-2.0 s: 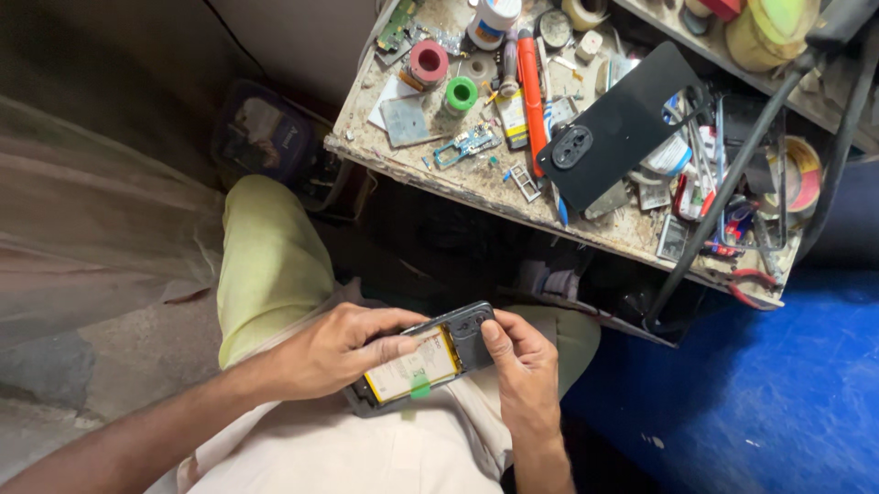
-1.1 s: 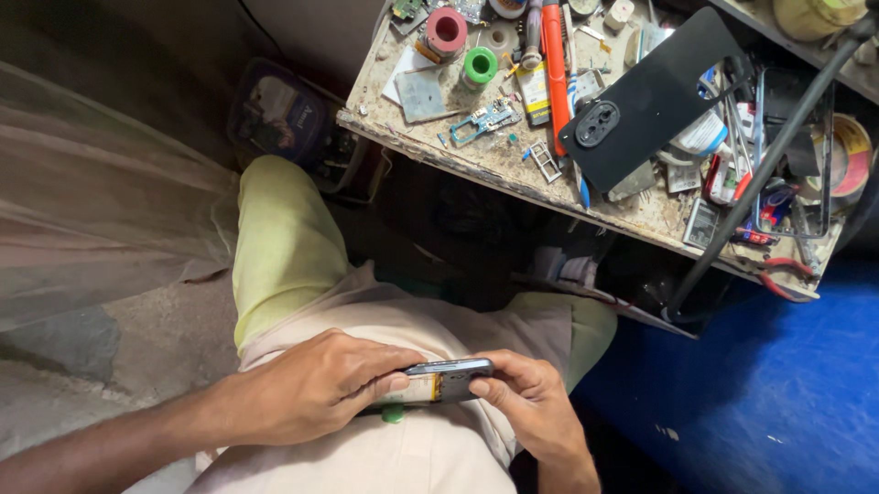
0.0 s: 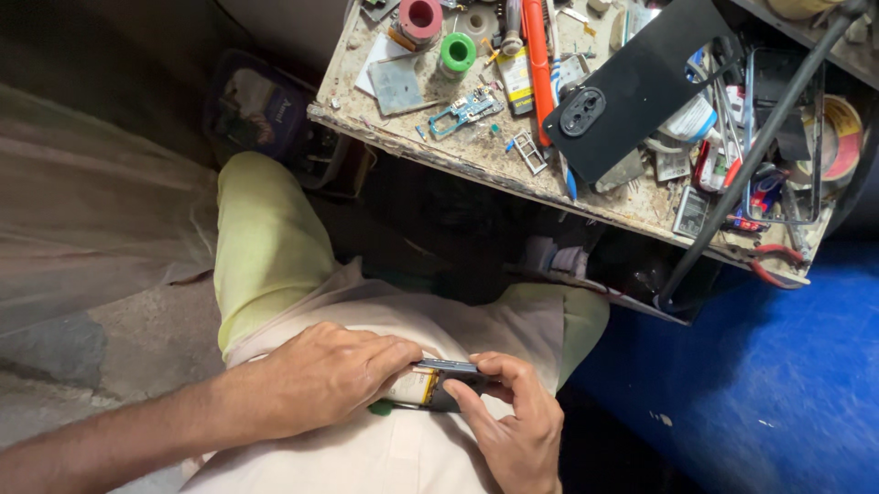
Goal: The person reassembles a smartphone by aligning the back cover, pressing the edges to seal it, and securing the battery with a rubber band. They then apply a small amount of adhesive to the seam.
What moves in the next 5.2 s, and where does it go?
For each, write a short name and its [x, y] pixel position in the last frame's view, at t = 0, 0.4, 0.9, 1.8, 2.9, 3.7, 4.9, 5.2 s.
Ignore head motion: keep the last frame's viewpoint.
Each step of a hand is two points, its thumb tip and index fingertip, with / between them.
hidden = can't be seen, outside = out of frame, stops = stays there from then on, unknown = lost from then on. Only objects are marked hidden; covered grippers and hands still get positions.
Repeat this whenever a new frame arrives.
smartphone with exposed battery and printed screen film: [415, 384] [419, 389] [417, 387] [415, 393] [420, 306] [444, 257] [402, 398] [403, 389]
left hand: [394, 380]/[412, 356] [397, 384]/[401, 366] [397, 384]/[408, 357] [415, 396]/[426, 354] [439, 268]/[446, 268] [431, 205]/[444, 210] [390, 385]/[401, 356] [388, 381]/[395, 368]
right hand: [453, 385]/[485, 364] [453, 392]/[484, 376] [458, 393]/[484, 386] [455, 393]/[474, 375] [486, 323]/[472, 306] [451, 318]/[438, 303] [453, 395]/[465, 375] [463, 393]/[455, 380]

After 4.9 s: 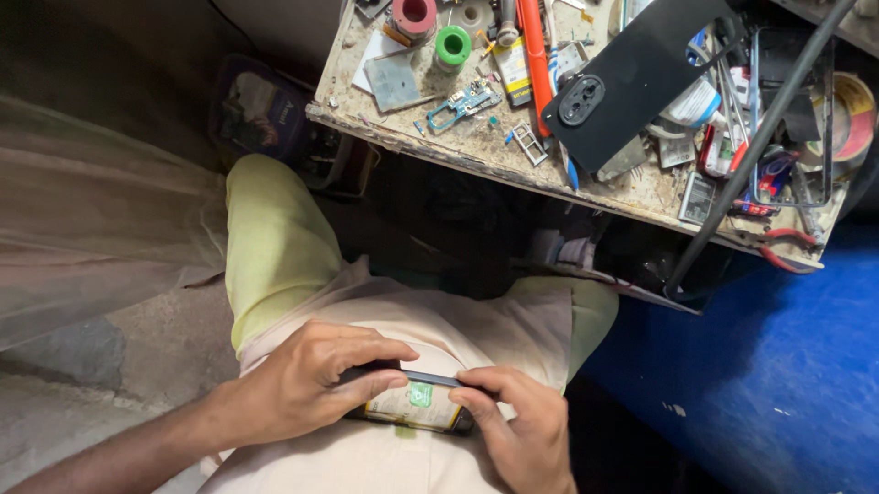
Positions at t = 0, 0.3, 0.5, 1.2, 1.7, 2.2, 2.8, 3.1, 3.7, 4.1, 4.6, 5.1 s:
smartphone with exposed battery and printed screen film: [409, 397] [411, 388] [408, 350] [413, 312] [416, 315] [404, 354] [406, 364] [410, 358] [403, 333] [402, 317] [404, 320] [408, 326]
left hand: [397, 385]/[406, 356] [394, 381]/[401, 368] [397, 321]/[402, 323] [416, 250]/[443, 270] [393, 237]/[423, 235] [402, 306]/[418, 306] [384, 350]/[411, 333] [391, 343]/[413, 328] [398, 307]/[402, 264] [365, 303]/[367, 283] [386, 339]/[389, 299] [396, 347]/[397, 325]
right hand: [460, 392]/[472, 371] [470, 389]/[462, 377] [487, 332]/[471, 321] [487, 275]/[468, 266] [456, 273]/[449, 277] [450, 323]/[445, 314] [455, 367]/[452, 350] [448, 368]/[448, 347] [436, 331]/[428, 323] [449, 356]/[446, 336] [455, 347]/[451, 318] [449, 350]/[452, 326]

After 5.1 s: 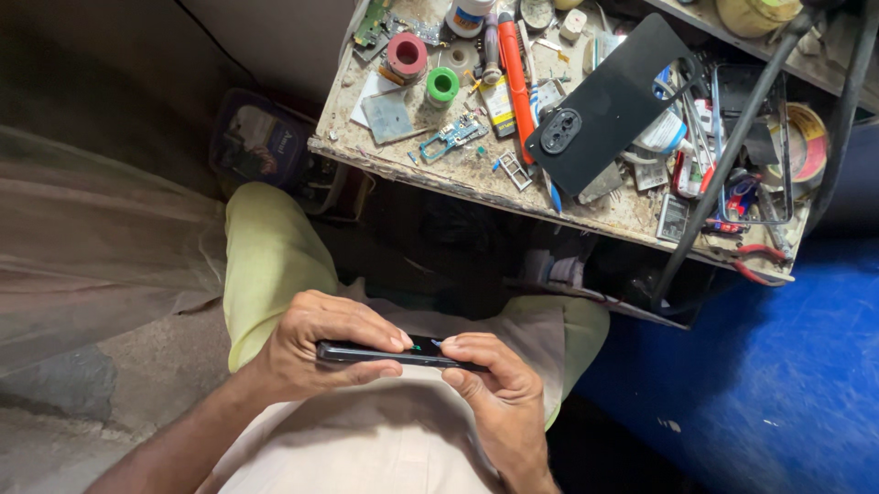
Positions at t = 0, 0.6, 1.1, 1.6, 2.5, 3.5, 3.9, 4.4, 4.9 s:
smartphone with exposed battery and printed screen film: [404, 353] [397, 353] [404, 355] [408, 353] [403, 352] [426, 282] [421, 271] stops
left hand: [392, 374]/[393, 352] [384, 369]/[385, 348] [398, 377]/[397, 357] [401, 376]/[400, 355] [389, 382]/[385, 355] [324, 294]/[341, 267] [329, 270]/[336, 247] stops
right hand: [444, 376]/[447, 351] [461, 368]/[457, 351] [451, 365]/[456, 352] [448, 366]/[455, 350] [477, 366]/[472, 343] [492, 323]/[509, 292] [486, 306]/[498, 277] [491, 300]/[500, 272] [485, 307]/[492, 281]

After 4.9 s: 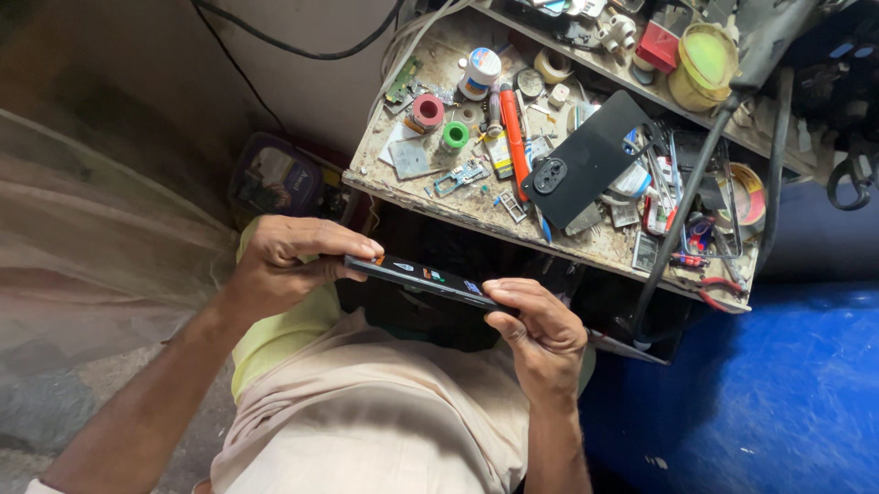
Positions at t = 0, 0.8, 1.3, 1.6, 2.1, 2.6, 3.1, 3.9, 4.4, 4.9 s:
smartphone with exposed battery and printed screen film: [434, 283] [437, 260] [446, 253] [452, 238] [453, 240] [449, 245] [449, 289] [429, 314] [418, 334] [413, 347]
left hand: [356, 277]/[366, 254] [346, 258]/[368, 235] [363, 251]/[377, 229] [368, 228]/[381, 207] [368, 227]/[382, 211] [370, 238]/[379, 219] [378, 314]/[400, 253] [395, 309]/[402, 288] [402, 329]/[409, 308] [371, 343]/[376, 319]
right hand: [489, 317]/[497, 295] [493, 311]/[510, 289] [512, 295]/[526, 271] [526, 278]/[533, 251] [529, 278]/[535, 253] [528, 282]/[533, 258] [522, 277]/[507, 269] [476, 328]/[482, 305] [441, 336]/[447, 309] [431, 350]/[437, 321]

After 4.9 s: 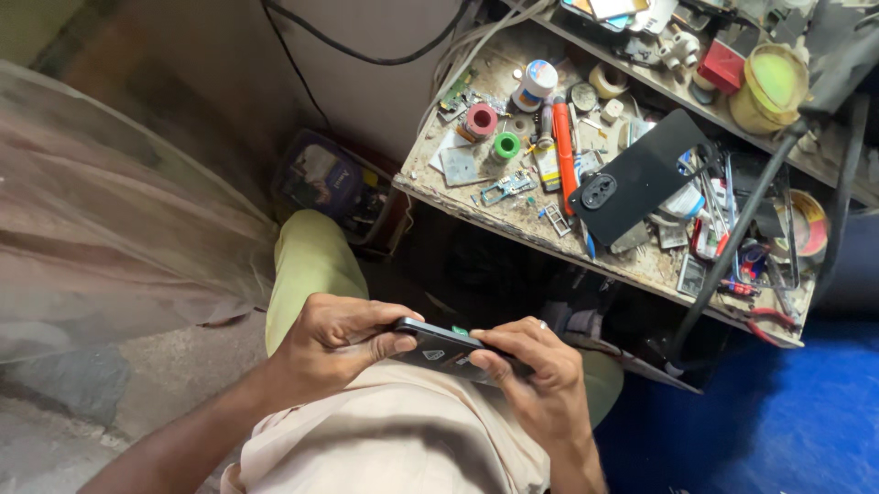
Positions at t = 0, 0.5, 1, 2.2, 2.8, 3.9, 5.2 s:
smartphone with exposed battery and printed screen film: [450, 354] [447, 358] [446, 363] [451, 349] [448, 357] [450, 353] [467, 317]
left hand: [409, 346]/[416, 322] [417, 356]/[426, 330] [427, 355]/[439, 333] [378, 320]/[398, 316] [366, 340]/[388, 337] [372, 339]/[388, 332] [468, 285]/[464, 262]
right hand: [468, 359]/[476, 330] [439, 359]/[448, 325] [455, 352]/[455, 331] [517, 363]/[523, 335] [514, 361]/[522, 328] [510, 357]/[525, 323] [483, 389]/[477, 357]

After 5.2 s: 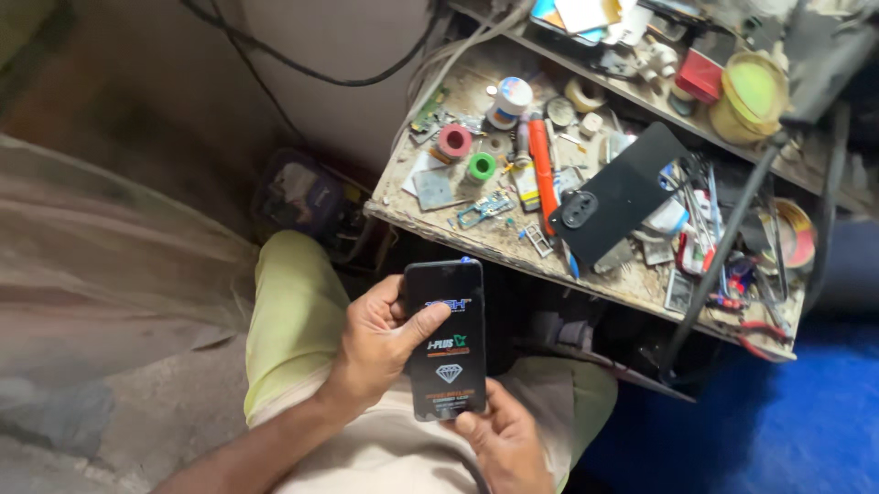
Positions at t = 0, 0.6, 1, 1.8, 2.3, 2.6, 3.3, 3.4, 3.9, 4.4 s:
smartphone with exposed battery and printed screen film: [446, 339] [449, 345] [450, 347] [440, 336] [443, 337] [444, 340] [444, 354] [443, 361] [445, 371] [441, 377]
left hand: [445, 309]/[441, 283] [439, 316]/[425, 259] [439, 317]/[426, 260] [430, 309]/[414, 255] [432, 316]/[412, 255] [426, 320]/[411, 259] [434, 340]/[429, 278] [438, 345]/[432, 284] [438, 342]/[431, 289] [440, 336]/[444, 302]
right hand: [466, 411]/[460, 377] [458, 417]/[451, 399] [459, 420]/[453, 403] [469, 416]/[453, 402] [468, 407]/[457, 392] [466, 413]/[460, 393] [467, 404]/[458, 379] [466, 401]/[457, 382] [469, 413]/[462, 402] [467, 420]/[460, 408]

